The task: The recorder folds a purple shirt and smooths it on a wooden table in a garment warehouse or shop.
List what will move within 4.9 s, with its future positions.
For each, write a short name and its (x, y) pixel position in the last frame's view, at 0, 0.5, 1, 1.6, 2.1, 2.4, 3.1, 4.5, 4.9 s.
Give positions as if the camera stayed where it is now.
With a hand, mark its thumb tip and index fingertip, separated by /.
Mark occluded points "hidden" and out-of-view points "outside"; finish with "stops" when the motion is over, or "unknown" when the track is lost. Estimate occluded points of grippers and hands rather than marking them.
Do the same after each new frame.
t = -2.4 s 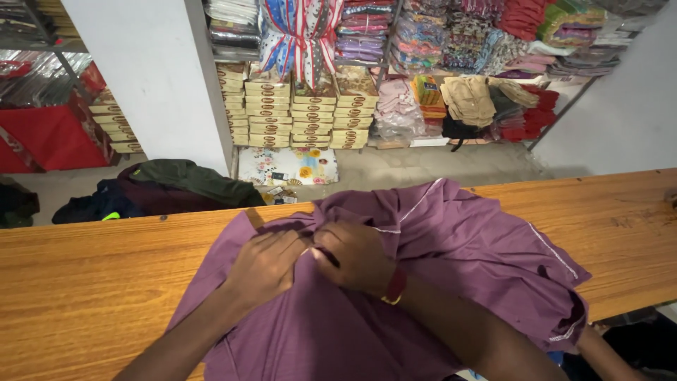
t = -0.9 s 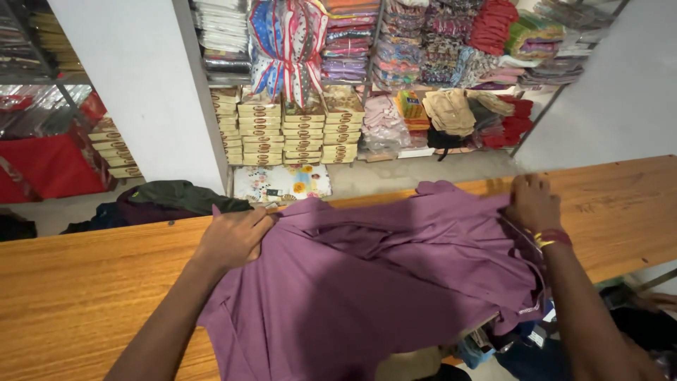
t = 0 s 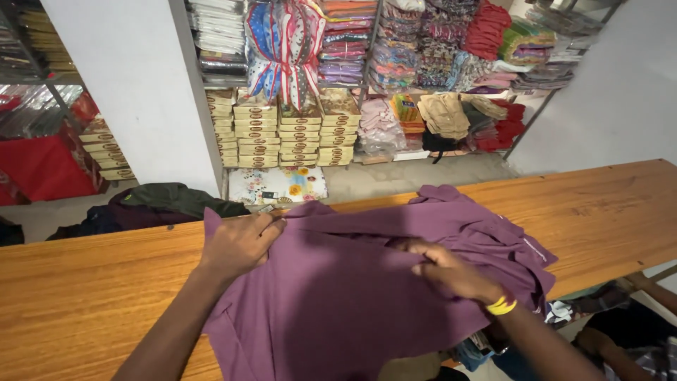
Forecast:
left hand: (266, 229)/(280, 221) (269, 229)/(279, 222) (263, 235)/(275, 223) (263, 234)/(276, 223) (265, 233)/(277, 223) (264, 236)/(278, 223) (268, 238)/(283, 223) (271, 228)/(285, 220) (256, 245)/(280, 236)
right hand: (410, 274)/(401, 256) (487, 262)/(477, 234) (484, 246)/(489, 233) (492, 268)/(486, 260) (496, 267)/(497, 257) (511, 212)/(512, 198) (329, 226)/(325, 204) (464, 171)/(458, 158) (520, 178)/(512, 176)

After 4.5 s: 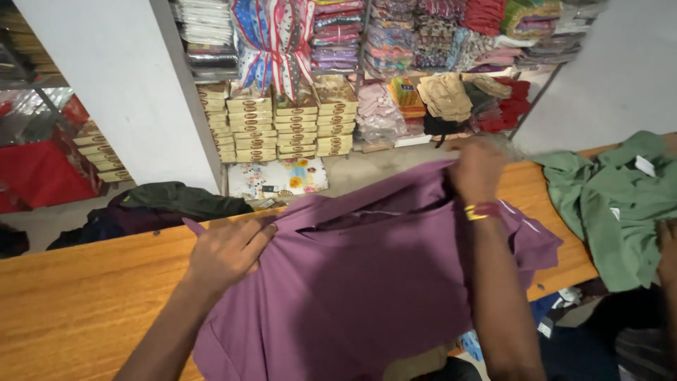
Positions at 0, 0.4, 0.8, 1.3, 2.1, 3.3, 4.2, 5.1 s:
left hand: (255, 234)/(269, 225) (244, 250)/(269, 239) (276, 269)/(267, 262) (299, 268)/(291, 257) (319, 257)/(331, 232) (327, 246)/(324, 244) stops
right hand: (462, 161)/(455, 147) (523, 164)/(515, 164) (410, 204)/(402, 186) (339, 265)/(338, 253) (342, 267)/(338, 260) stops

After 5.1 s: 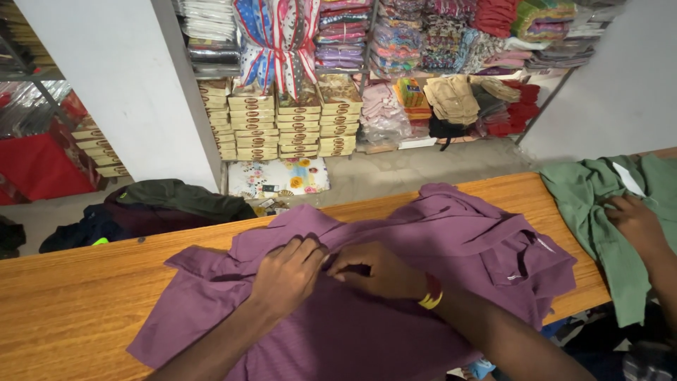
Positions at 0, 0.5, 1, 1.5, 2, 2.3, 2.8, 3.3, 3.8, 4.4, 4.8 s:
left hand: (320, 260)/(321, 254) (309, 270)/(323, 253) (325, 276)/(328, 251) (324, 264)/(323, 258) (322, 266)/(319, 262) (319, 256)/(318, 248) (313, 250)/(317, 233) (327, 259)/(331, 247) stops
right hand: (339, 281)/(334, 273) (337, 272)/(337, 257) (338, 275)/(335, 256) (342, 261)/(336, 259) (334, 272)/(334, 263) (335, 273)/(338, 265) (341, 266)/(339, 260) stops

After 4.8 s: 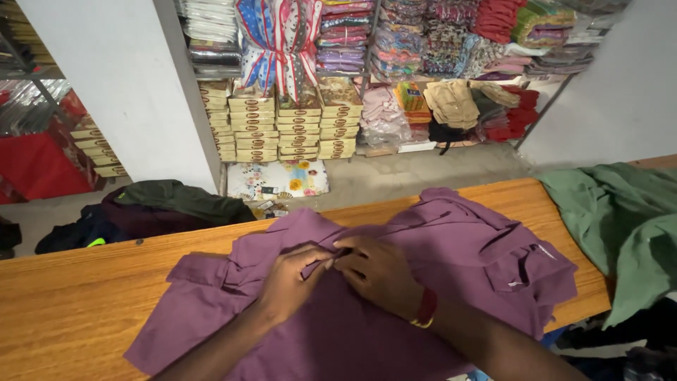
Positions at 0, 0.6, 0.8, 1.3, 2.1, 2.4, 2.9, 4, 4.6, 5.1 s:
purple button-up shirt: (354, 309) (357, 309) (358, 308) (357, 312) (324, 326) (274, 336) (260, 344) (263, 336) (259, 342) (258, 336)
left hand: (329, 265)/(334, 255) (329, 268)/(335, 260) (324, 267)/(331, 255) (317, 272)/(330, 253) (159, 325)/(151, 279) (66, 350)/(61, 299) (302, 286)/(296, 256) (297, 274)/(298, 263) (289, 264)/(287, 255) (290, 260)/(288, 255)
right hand: (342, 271)/(341, 265) (341, 264)/(344, 257) (344, 264)/(348, 258) (343, 264)/(347, 258) (331, 282)/(332, 273) (283, 330)/(264, 304) (354, 297)/(360, 281) (422, 244)/(409, 209) (451, 288)/(446, 280) (457, 217)/(458, 211)

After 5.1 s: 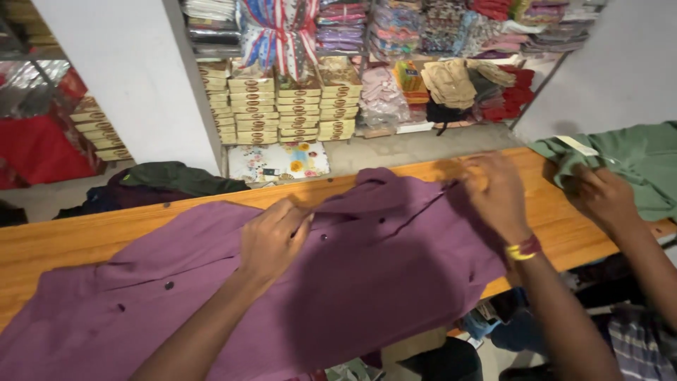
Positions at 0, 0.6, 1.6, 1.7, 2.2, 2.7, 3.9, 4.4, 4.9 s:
left hand: (308, 217)/(306, 212) (312, 223)/(308, 216) (313, 233)/(313, 227) (314, 232)/(314, 226) (309, 223)/(312, 219) (311, 232)/(316, 225) (314, 238)/(318, 229) (304, 234)/(318, 227) (308, 243)/(318, 233)
right hand: (464, 176)/(465, 170) (328, 239)/(322, 230) (323, 248)/(322, 238) (324, 252)/(322, 239) (328, 246)/(324, 237) (328, 241)/(324, 235) (323, 237)/(321, 221) (324, 235)/(327, 226) (328, 242)/(323, 235)

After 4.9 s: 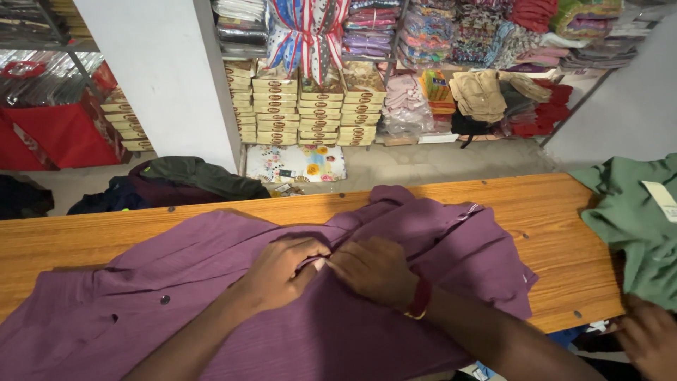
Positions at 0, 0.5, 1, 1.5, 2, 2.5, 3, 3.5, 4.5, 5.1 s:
purple button-up shirt: (286, 314) (282, 318) (262, 317) (262, 309) (270, 294) (273, 294) stops
left hand: (315, 265)/(326, 255) (322, 285)/(326, 270) (301, 314)/(310, 284) (366, 266)/(364, 241) (350, 259)/(352, 252) (358, 244)/(355, 240) (352, 236)/(354, 230) (361, 253)/(365, 245) stops
right hand: (336, 267)/(331, 259) (340, 271)/(345, 264) (392, 279)/(398, 262) (374, 246)/(374, 239) (370, 284)/(380, 274) (373, 267)/(370, 257) (370, 256)/(372, 251) (375, 262)/(374, 252) (377, 258)/(368, 248) (369, 252)/(369, 235)

